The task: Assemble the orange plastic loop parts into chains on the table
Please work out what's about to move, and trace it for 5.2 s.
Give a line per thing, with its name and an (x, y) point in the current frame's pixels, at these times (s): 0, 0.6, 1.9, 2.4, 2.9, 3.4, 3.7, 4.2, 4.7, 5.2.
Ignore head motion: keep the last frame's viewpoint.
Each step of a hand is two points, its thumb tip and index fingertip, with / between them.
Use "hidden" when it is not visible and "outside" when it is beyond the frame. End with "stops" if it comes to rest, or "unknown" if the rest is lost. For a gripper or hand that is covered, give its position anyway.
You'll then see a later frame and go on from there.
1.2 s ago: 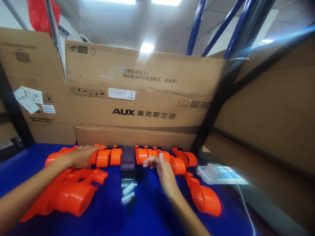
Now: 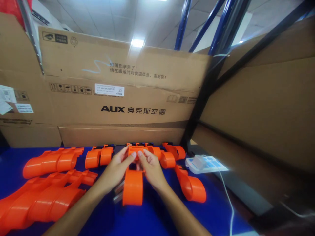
orange tape dispenser body: (133, 180) (114, 175) (122, 181) (121, 179) (123, 182) (118, 179) (118, 178) (127, 185) (129, 189) (124, 188)
small metal blade: hidden hidden (140, 149) (135, 145) (129, 147) (123, 144) (124, 144) (128, 149) (130, 151) (128, 150)
black plastic roller: hidden hidden hidden hidden hidden hidden hidden (141, 152) (134, 155) (128, 154)
left hand: (136, 152)/(139, 144) (117, 146)/(116, 140) (126, 153)/(125, 147) (124, 152)/(122, 145) (126, 155)/(125, 147) (122, 150)/(121, 145) (123, 151)/(122, 145) (130, 156)/(128, 148) (133, 160)/(131, 150) (129, 162)/(127, 152)
right hand: (138, 151)/(136, 157) (125, 182)/(123, 180) (143, 150)/(143, 150) (145, 149)/(142, 146) (138, 156)/(135, 148) (137, 163)/(135, 164) (137, 175)/(135, 172) (141, 156)/(140, 147) (138, 160)/(134, 151) (145, 163)/(142, 163)

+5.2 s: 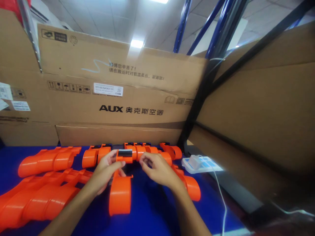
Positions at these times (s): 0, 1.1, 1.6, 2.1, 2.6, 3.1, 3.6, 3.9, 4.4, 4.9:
orange tape dispenser body: (121, 187) (126, 202) (126, 194) (123, 201) (125, 203) (125, 199) (124, 200) (126, 202) (128, 206) (123, 202)
small metal blade: (125, 150) (128, 160) (124, 156) (126, 160) (127, 162) (125, 158) (126, 159) (127, 161) (129, 166) hidden
black plastic roller: (125, 154) (128, 165) (124, 160) (126, 164) (127, 166) (125, 162) (126, 164) (127, 166) (130, 170) (129, 164)
blue plastic side cap: hidden (139, 160) (135, 157) (136, 164) (138, 168) (136, 165) (135, 168) (135, 169) (138, 172) (138, 166)
left hand: (127, 162)/(124, 152) (131, 168)/(127, 163) (128, 162)/(124, 157) (130, 166)/(127, 160) (131, 169)/(128, 163) (129, 165)/(126, 160) (130, 166)/(126, 160) (131, 169)/(128, 163) (133, 174)/(130, 169) (132, 168)/(126, 155)
right hand: (142, 162)/(139, 163) (140, 158)/(144, 157) (138, 160)/(138, 159) (135, 165)/(141, 164) (139, 167)/(144, 174) (135, 168)/(139, 170) (135, 170)/(141, 174) (134, 172)/(141, 177) (137, 177)/(145, 181) (140, 164)/(137, 154)

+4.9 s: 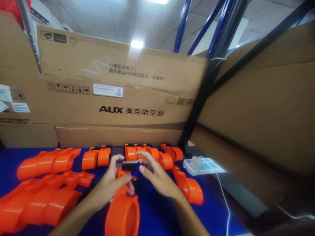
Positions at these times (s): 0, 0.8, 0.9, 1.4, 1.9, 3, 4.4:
orange tape dispenser body: (123, 206) (120, 197) (119, 197) (101, 165) (101, 165) (123, 192) (115, 158)
blue plastic side cap: (138, 168) (131, 162) (131, 162) (92, 140) (92, 139) (124, 160) hidden
clear plastic plate: hidden hidden hidden hidden hidden (137, 154) (128, 163)
left hand: (132, 171)/(126, 157) (131, 164)/(133, 159) (131, 165)/(133, 159) (90, 139)/(102, 138) (90, 139)/(103, 137) (122, 160)/(126, 156) (116, 155)/(116, 147)
right hand: (141, 166)/(137, 156) (133, 163)/(136, 160) (132, 162)/(135, 158) (107, 199)/(118, 202) (110, 197)/(114, 204) (136, 158)/(133, 161) (130, 174)/(133, 153)

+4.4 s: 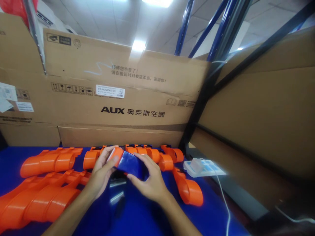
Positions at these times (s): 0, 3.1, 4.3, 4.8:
orange tape dispenser body: (116, 157) (76, 158) stops
orange tape dispenser body: (66, 161) (60, 158) (134, 185) (127, 187)
left hand: (118, 155)/(117, 147) (78, 151)/(80, 146) (131, 205)/(147, 175) (131, 159)/(132, 155)
right hand: (131, 174)/(134, 153) (154, 154)/(135, 162) (142, 154)/(139, 161) (139, 155)/(135, 166)

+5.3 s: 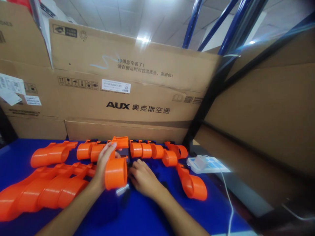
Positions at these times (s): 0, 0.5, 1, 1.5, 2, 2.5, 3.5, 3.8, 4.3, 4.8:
orange tape dispenser body: (117, 167) (118, 169) (119, 170) (119, 170) (119, 171) (118, 170) (126, 177) (129, 181) stops
left hand: (116, 144)/(114, 149) (118, 145)/(115, 149) (120, 147)/(118, 149) (120, 147)/(119, 148) (120, 147)/(119, 147) (120, 147)/(118, 147) (127, 152)/(126, 146) (130, 155)/(128, 147) stops
right hand: (132, 175)/(131, 176) (134, 170)/(132, 171) (134, 176)/(127, 175) (136, 177)/(131, 176) (135, 176)/(133, 176) (131, 175)/(129, 175) (152, 149)/(149, 149) (151, 149)/(150, 149) (153, 149)/(151, 149) (149, 151)/(148, 149)

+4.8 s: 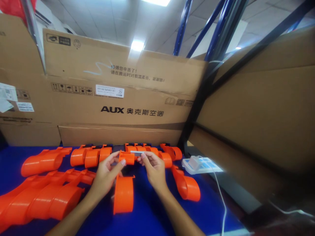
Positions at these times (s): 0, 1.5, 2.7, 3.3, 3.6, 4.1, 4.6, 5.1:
orange tape dispenser body: (124, 187) (118, 177) (122, 180) (119, 179) (119, 182) (120, 184) stops
small metal blade: (136, 153) (120, 146) (122, 148) (120, 147) (122, 148) (122, 150) stops
black plastic roller: hidden (132, 171) (123, 151) (120, 150) (122, 152) (122, 154) stops
blue plastic side cap: hidden hidden hidden hidden hidden (134, 178) (135, 157) (135, 158)
left hand: (124, 159)/(122, 151) (117, 153)/(115, 146) (121, 157)/(119, 148) (119, 156)/(116, 147) (120, 160)/(118, 148) (124, 159)/(119, 150) stops
right hand: (143, 154)/(141, 152) (133, 171)/(133, 169) (138, 161)/(133, 158) (136, 174)/(134, 171) (135, 178)/(133, 170) (134, 183)/(131, 175) (136, 160)/(135, 167) (136, 161)/(137, 152)

